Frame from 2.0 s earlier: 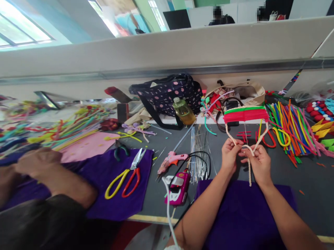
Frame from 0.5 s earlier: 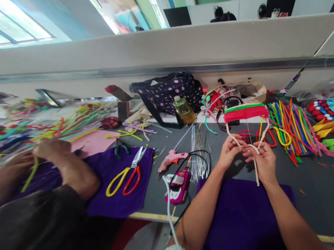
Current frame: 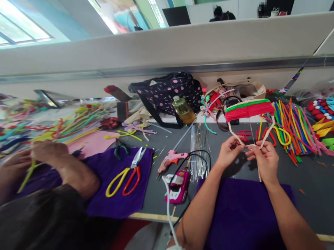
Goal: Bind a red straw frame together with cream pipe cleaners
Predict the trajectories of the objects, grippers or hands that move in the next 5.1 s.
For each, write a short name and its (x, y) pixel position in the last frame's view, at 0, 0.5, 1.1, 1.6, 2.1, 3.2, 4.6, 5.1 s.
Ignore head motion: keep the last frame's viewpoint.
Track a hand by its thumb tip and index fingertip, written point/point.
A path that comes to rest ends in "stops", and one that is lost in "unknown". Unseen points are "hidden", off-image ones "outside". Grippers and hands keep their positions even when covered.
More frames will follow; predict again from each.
red and green craft frame with cream pipe cleaners: (249, 112) (249, 112) (252, 111) (252, 111) (252, 111) (247, 114) (225, 121) (240, 116)
left hand: (246, 146)/(244, 139) (244, 144)/(244, 149) (242, 143)/(245, 146) (243, 148)/(243, 147) (245, 145)/(242, 147) (241, 142)/(237, 143) (238, 159)/(242, 158) (243, 148)/(242, 148)
right hand: (253, 146)/(257, 144) (254, 148)/(257, 145) (255, 147)/(258, 145) (254, 147)/(258, 145) (251, 149)/(255, 147) (244, 150)/(248, 149) (243, 156)/(240, 153) (247, 150)/(247, 147)

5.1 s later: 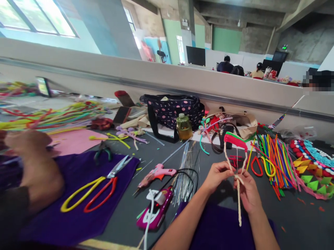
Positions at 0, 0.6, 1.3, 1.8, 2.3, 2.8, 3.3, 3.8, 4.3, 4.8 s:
red and green craft frame with cream pipe cleaners: (235, 143) (248, 140) (248, 139) (240, 140) (238, 141) (238, 140) (248, 139) (245, 141) (243, 140) (240, 141)
left hand: (235, 173)/(234, 173) (235, 167)/(235, 169) (231, 165)/(236, 168) (229, 169)/(236, 170) (228, 169)/(235, 169) (231, 174)/(233, 175) (234, 168)/(232, 169) (235, 169)/(233, 169) (233, 171)/(236, 174) (234, 175)/(235, 175)
right hand: (238, 175)/(238, 173) (245, 173)/(247, 172) (244, 174)/(247, 174) (241, 174)/(244, 172) (240, 175)/(243, 173) (239, 176)/(242, 173) (242, 175)/(246, 174) (239, 177)/(241, 176) (240, 176)/(243, 175) (241, 175)/(244, 173)

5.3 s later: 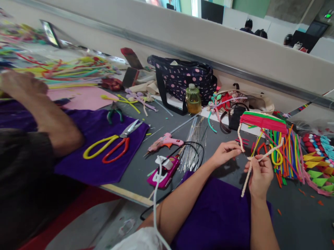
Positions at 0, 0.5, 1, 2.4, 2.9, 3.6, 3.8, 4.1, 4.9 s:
red and green craft frame with cream pipe cleaners: (263, 124) (262, 125) (266, 124) (256, 122) (259, 123) (264, 125) (264, 125) (264, 126) (259, 126)
left hand: (243, 153)/(245, 153) (243, 152)/(241, 156) (243, 151)/(245, 154) (242, 159)/(242, 157) (246, 154)/(240, 156) (243, 154)/(244, 152) (243, 154)/(244, 153) (243, 154)/(241, 153) (242, 153)/(239, 150)
right hand: (254, 159)/(256, 158) (250, 162)/(252, 161) (255, 159)/(256, 160) (249, 160)/(252, 159) (248, 161)/(250, 161) (249, 159)/(252, 161) (250, 160)/(252, 160) (248, 161)/(251, 162) (244, 160)/(247, 161)

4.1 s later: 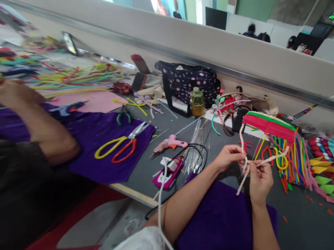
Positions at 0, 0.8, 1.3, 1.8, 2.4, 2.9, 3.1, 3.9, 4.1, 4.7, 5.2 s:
red and green craft frame with cream pipe cleaners: (268, 128) (264, 129) (255, 128) (255, 127) (263, 128) (264, 127) (261, 128) (269, 126) (269, 126) (257, 129) (265, 127)
right hand: (252, 164)/(255, 164) (249, 163)/(251, 164) (251, 161)/(253, 162) (253, 162)/(255, 162) (253, 165)/(254, 164) (254, 164)/(256, 163) (253, 165)/(253, 164) (255, 163)/(258, 162) (254, 163)/(257, 163) (247, 167)/(247, 166) (252, 163)/(255, 163)

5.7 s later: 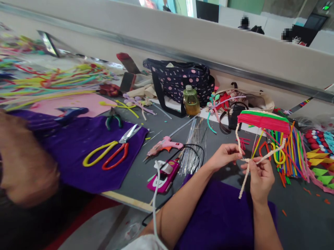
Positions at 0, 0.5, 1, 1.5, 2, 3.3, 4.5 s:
red and green craft frame with cream pipe cleaners: (263, 123) (256, 124) (265, 122) stops
right hand: (251, 162)/(254, 162) (247, 164)/(248, 163) (252, 162)/(255, 161) (252, 162)/(255, 162) (253, 161)/(258, 152) (252, 161)/(258, 153) (252, 162)/(257, 156)

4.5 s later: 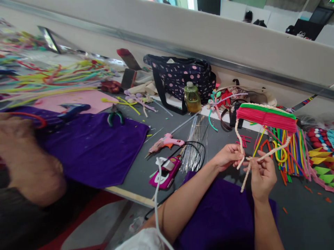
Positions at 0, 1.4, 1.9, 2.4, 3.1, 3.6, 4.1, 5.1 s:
red and green craft frame with cream pipe cleaners: (267, 119) (262, 119) (274, 121) (261, 120) (256, 121) (261, 118) (272, 121) (269, 121)
left hand: (245, 156)/(242, 156) (245, 155)/(243, 153) (247, 154)/(249, 153) (247, 158)/(248, 157) (244, 154)/(241, 156) (244, 160)/(243, 159) (248, 156)/(243, 156) (248, 158)/(248, 154)
right hand: (253, 160)/(258, 154) (251, 159)/(257, 155) (259, 158)/(265, 154) (255, 158)/(258, 154) (250, 161)/(254, 157) (252, 159)/(257, 155) (253, 160)/(259, 158) (252, 160)/(258, 158)

